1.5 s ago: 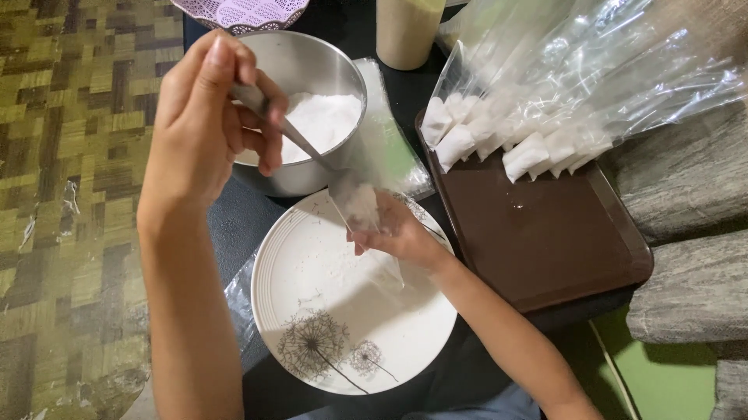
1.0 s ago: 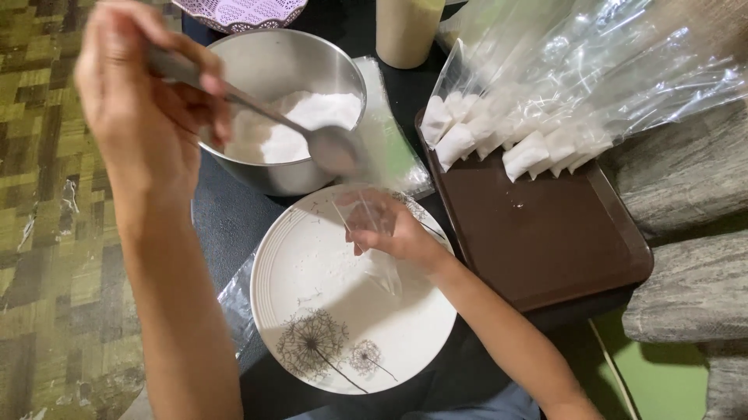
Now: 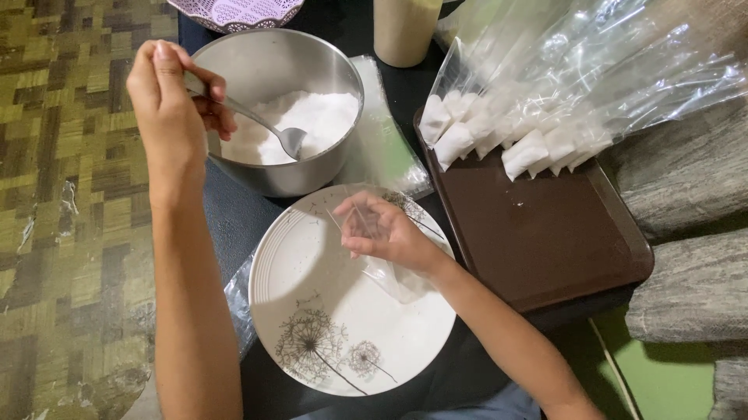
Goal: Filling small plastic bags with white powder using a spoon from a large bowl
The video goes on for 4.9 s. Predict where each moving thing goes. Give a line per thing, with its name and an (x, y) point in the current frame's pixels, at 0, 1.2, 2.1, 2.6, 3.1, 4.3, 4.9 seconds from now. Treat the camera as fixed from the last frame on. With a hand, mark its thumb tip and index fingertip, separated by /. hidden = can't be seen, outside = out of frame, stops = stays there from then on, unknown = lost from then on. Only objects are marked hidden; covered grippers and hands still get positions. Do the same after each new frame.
metal spoon: (250, 115) (280, 141) (319, 169) (226, 79) (276, 95) (243, 124) (297, 156)
left hand: (158, 48)/(190, 68) (185, 39)/(206, 70) (275, 82)/(287, 116) (87, 24)/(132, 41) (203, 51)/(226, 71) (133, 49)/(150, 65) (227, 59)/(243, 95)
right hand: (343, 246)/(338, 218) (345, 244)/(336, 200) (351, 227)/(343, 237) (343, 241)/(338, 227) (343, 248)/(338, 228) (343, 246)/(336, 224) (349, 243)/(338, 218)

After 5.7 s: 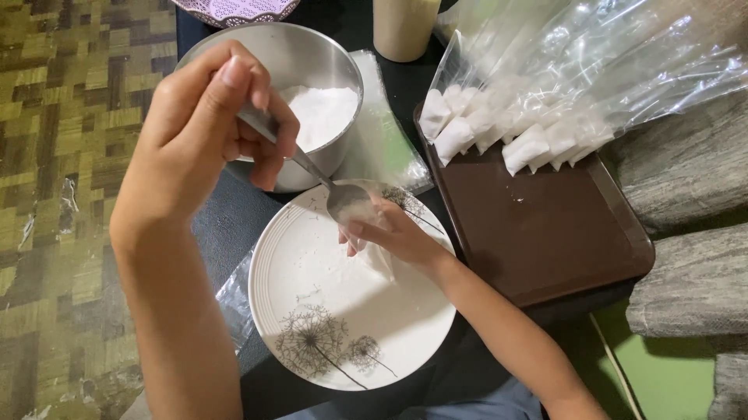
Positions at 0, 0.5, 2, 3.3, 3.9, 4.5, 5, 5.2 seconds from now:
metal spoon: (306, 163) (278, 141) (252, 96) (291, 146) (316, 168) (320, 170) (313, 169) (324, 175)
left hand: (251, 66)/(258, 108) (178, 37)/(214, 80) (158, 36)/(203, 36) (210, 38)/(269, 56) (265, 60)/(318, 86) (280, 74)/(328, 99) (265, 69)/(313, 90) (286, 79)/(336, 98)
right hand: (348, 225)/(349, 250) (349, 230)/(340, 226) (342, 236)/(333, 223) (347, 236)/(338, 217) (351, 228)/(331, 192) (352, 224)/(335, 227) (349, 222)/(346, 241) (351, 223)/(335, 226)

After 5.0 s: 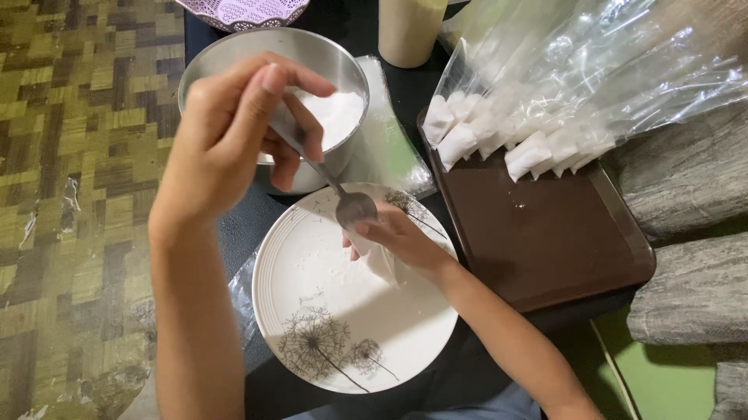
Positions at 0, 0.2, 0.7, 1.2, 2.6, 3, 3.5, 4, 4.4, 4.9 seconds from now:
metal spoon: (325, 173) (336, 179) (326, 173) (325, 168) (249, 115) (268, 103) (242, 90) (266, 125) (280, 135) (299, 146)
left hand: (282, 75)/(327, 95) (303, 85)/(349, 104) (309, 99)/(352, 110) (278, 74)/(325, 107) (187, 27)/(226, 60) (181, 37)/(223, 60) (120, 41)/(166, 49) (145, 27)/(193, 57) (173, 23)/(221, 64) (205, 30)/(255, 77)
right hand: (356, 226)/(351, 244) (357, 226)/(341, 229) (355, 228)/(346, 232) (351, 233)/(351, 243) (349, 240)/(340, 228) (350, 240)/(341, 225) (350, 241)/(343, 225) (350, 241)/(344, 227) (354, 238)/(339, 207) (355, 239)/(347, 189)

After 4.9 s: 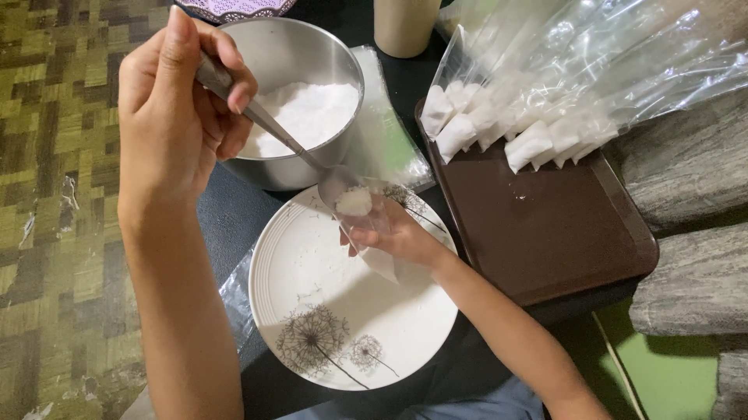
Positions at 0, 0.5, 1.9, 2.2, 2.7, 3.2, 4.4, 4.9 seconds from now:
metal spoon: (288, 140) (292, 143) (291, 141) (221, 67) (264, 81) (281, 88) (283, 85) (269, 101)
left hand: (180, 17)/(237, 68) (185, 21)/(243, 71) (179, 27)/(247, 78) (58, 12)/(123, 25) (185, 41)/(208, 39) (247, 75)/(256, 62) (208, 58)/(216, 52) (168, 38)/(180, 41)
right hand: (350, 236)/(342, 184) (351, 236)/(334, 189) (353, 232)/(349, 245) (349, 233)/(338, 218) (347, 238)/(336, 226) stops

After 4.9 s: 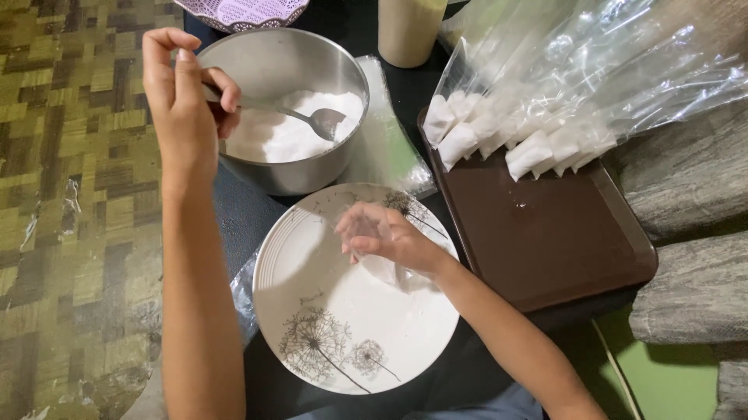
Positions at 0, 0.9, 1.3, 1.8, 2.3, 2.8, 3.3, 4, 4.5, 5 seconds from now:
metal spoon: (278, 110) (256, 126) (259, 150) (283, 155) (309, 173) (316, 171) (330, 156) (337, 171) (333, 173) (342, 177)
left hand: (184, 49)/(196, 52) (145, 48)/(149, 48) (170, 52)/(170, 51) (201, 44)/(204, 52) (249, 62)/(258, 73) (269, 69)/(278, 64) (306, 75)/(329, 112) (319, 87)/(339, 113) (309, 85)/(331, 111) (337, 106)/(356, 124)
right hand: (351, 243)/(340, 235) (352, 250)/(341, 235) (353, 250)/(339, 230) (355, 248)/(335, 211) (363, 230)/(347, 245) (361, 221)/(353, 247) (360, 216)/(349, 245) (355, 251)/(335, 236) (345, 263)/(334, 246) (349, 253)/(346, 249)

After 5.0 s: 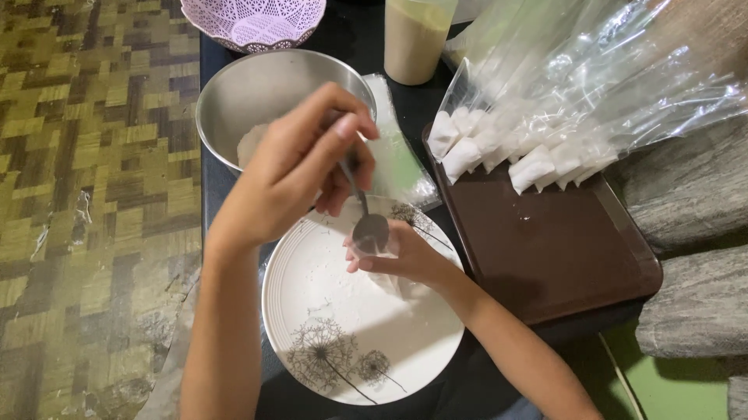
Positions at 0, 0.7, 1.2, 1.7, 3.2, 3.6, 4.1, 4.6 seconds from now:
metal spoon: (355, 190) (369, 208) (343, 190) (253, 111) (241, 111) (233, 110) (255, 150) (305, 167)
left hand: (352, 125)/(369, 142) (369, 147)/(384, 153) (318, 105)/(333, 130) (129, 38)/(176, 58) (158, 51)/(192, 74) (98, 48)/(147, 66) (135, 43)/(182, 75) (228, 63)/(262, 104)
right hand: (357, 263)/(355, 259) (373, 263)/(347, 245) (358, 273)/(343, 256) (357, 271)/(345, 256) (358, 271)/(342, 259) (359, 270)/(340, 254) (360, 269)/(341, 252) (367, 266)/(344, 253)

